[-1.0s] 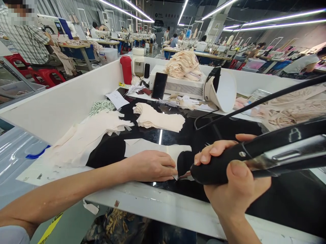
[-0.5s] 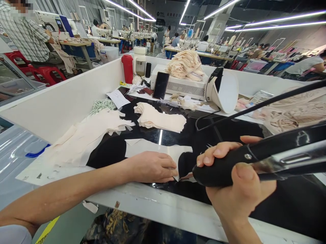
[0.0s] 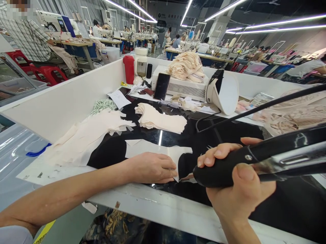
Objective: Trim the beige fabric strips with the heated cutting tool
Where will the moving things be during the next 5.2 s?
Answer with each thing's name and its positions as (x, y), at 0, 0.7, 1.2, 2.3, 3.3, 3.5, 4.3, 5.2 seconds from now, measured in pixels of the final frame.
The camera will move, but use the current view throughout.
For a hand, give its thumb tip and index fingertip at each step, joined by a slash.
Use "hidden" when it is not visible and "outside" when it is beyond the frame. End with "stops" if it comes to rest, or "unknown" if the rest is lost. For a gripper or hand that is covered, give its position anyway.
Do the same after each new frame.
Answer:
black heated cutting tool: (267, 159) (270, 159) (266, 154) (245, 140) (224, 119) (224, 117) (245, 117) (270, 128)
single beige fabric piece: (158, 150) (157, 150) (156, 149) (157, 150) (155, 155) (155, 155) (155, 155) (157, 159)
left hand: (176, 179)/(176, 175) (175, 178)/(175, 174) (175, 178)/(175, 175) (174, 183)/(176, 181) (245, 234)/(248, 243) (244, 230)/(243, 238) unknown
right hand: (233, 158)/(244, 141) (230, 156)/(242, 142) (229, 150)/(242, 138) (211, 138)/(227, 137) (202, 119)/(214, 120) (200, 116)/(212, 118) (213, 116)/(224, 121) (240, 123)/(251, 122)

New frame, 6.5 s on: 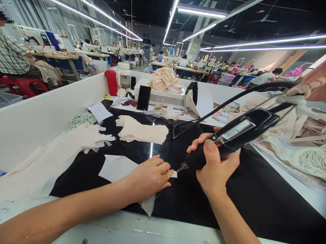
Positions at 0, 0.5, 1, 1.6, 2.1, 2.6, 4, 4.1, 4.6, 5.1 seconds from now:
black heated cutting tool: (229, 138) (229, 138) (229, 138) (235, 142) (232, 140) (234, 142) (231, 139) (224, 140) (229, 139) (233, 141)
left hand: (170, 185)/(171, 173) (169, 185)/(171, 174) (169, 184)/(171, 173) (169, 184)/(170, 174) (169, 184)/(170, 175) (164, 179)/(163, 179) (161, 177)/(165, 180) stops

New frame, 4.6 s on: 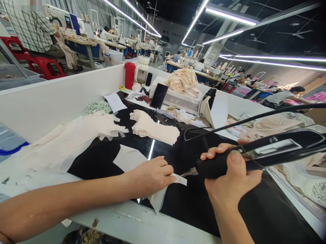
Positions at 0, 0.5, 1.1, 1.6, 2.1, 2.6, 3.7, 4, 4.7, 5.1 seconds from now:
black heated cutting tool: (256, 153) (260, 155) (261, 160) (262, 160) (260, 161) (273, 177) (276, 199) (280, 195) (275, 198) (276, 206)
left hand: (168, 177)/(170, 180) (167, 176)/(169, 180) (166, 175)/(168, 180) (166, 176)/(168, 180) (167, 175)/(170, 178) (153, 176)/(164, 178) (164, 216)/(170, 188) (163, 216)/(169, 187) (161, 201)/(164, 182) (159, 195)/(161, 182)
right hand: (224, 147)/(238, 143) (228, 150)/(242, 145) (229, 154)/(240, 148) (227, 154)/(240, 148) (229, 154)/(241, 150) (233, 165)/(250, 161) (226, 180)/(246, 174) (233, 176)/(250, 170) (228, 180)/(247, 174) (223, 184)/(246, 179)

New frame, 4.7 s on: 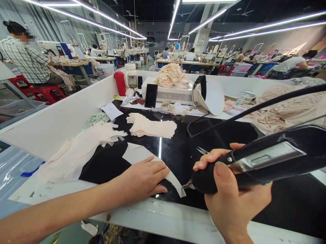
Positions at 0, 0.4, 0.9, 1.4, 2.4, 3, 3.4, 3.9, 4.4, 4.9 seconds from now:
black heated cutting tool: (255, 163) (255, 170) (253, 168) (247, 156) (222, 141) (227, 151) (223, 145) (215, 139) (207, 136) (229, 132)
single beige fabric piece: (149, 160) (149, 160) (148, 160) (149, 161) (150, 161) (149, 162) (149, 161) (149, 161) (149, 162) (153, 165)
left hand: (168, 193)/(169, 175) (167, 188)/(166, 175) (169, 208)/(174, 184) (169, 216)/(175, 186) (171, 218)/(176, 188) (167, 213)/(171, 188) (167, 212)/(170, 188) (167, 213)/(171, 188) (165, 205)/(170, 182) (145, 172)/(152, 174)
right hand: (212, 156)/(233, 148) (208, 161)/(231, 152) (208, 161)/(231, 154) (211, 149)/(230, 141) (193, 138)/(210, 132) (194, 149)/(212, 140) (194, 143)/(210, 134) (188, 138)/(204, 130) (182, 134)/(198, 127) (200, 134)/(214, 126)

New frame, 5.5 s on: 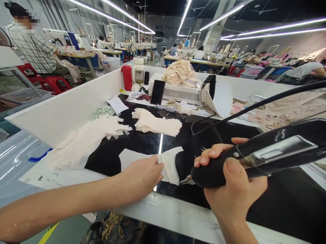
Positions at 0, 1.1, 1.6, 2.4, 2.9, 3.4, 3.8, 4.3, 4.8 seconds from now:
black heated cutting tool: (260, 156) (256, 158) (256, 157) (254, 156) (258, 149) (246, 143) (245, 138) (240, 138) (251, 152)
single beige fabric piece: (152, 162) (150, 161) (150, 160) (150, 160) (148, 160) (148, 160) (148, 159) (149, 166) (149, 172)
left hand: (158, 175)/(159, 174) (173, 184)/(175, 185) (172, 183)/(173, 181) (172, 185)/(175, 181) (171, 185)/(175, 182) (170, 185)/(175, 181) (169, 185)/(176, 181) (172, 195)/(179, 186) (175, 193)/(178, 187)
right hand: (222, 151)/(234, 142) (219, 153)/(230, 142) (219, 154)/(231, 143) (218, 152)/(232, 142) (221, 145)/(234, 137) (216, 140)/(228, 134) (214, 135)/(227, 131) (209, 137)/(223, 132) (215, 147)/(227, 139)

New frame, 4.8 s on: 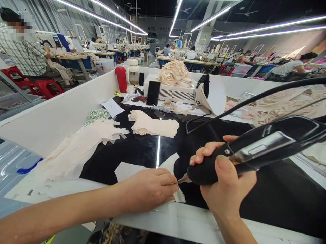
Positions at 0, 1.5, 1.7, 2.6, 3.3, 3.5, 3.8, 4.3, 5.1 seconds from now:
black heated cutting tool: (250, 152) (252, 153) (254, 155) (259, 159) (249, 160) (249, 161) (250, 160) (242, 161) (244, 161)
single beige fabric piece: (149, 176) (149, 192) (148, 188) (147, 190) (148, 195) (147, 195) (148, 195) (149, 198) (151, 201)
left hand: (176, 196)/(178, 190) (171, 174)/(179, 177) (168, 167)/(179, 174) (165, 174)/(175, 176) (168, 186)/(173, 182) (169, 186)/(173, 184) (167, 184)/(174, 183) (165, 199)/(177, 190) (169, 204)/(180, 190)
right hand: (214, 149)/(225, 139) (215, 151)/(227, 140) (218, 153)/(228, 141) (222, 157)/(230, 143) (227, 159)/(233, 144) (227, 160)/(234, 143) (230, 161)/(235, 145) (225, 159)/(234, 144) (225, 159)/(238, 146)

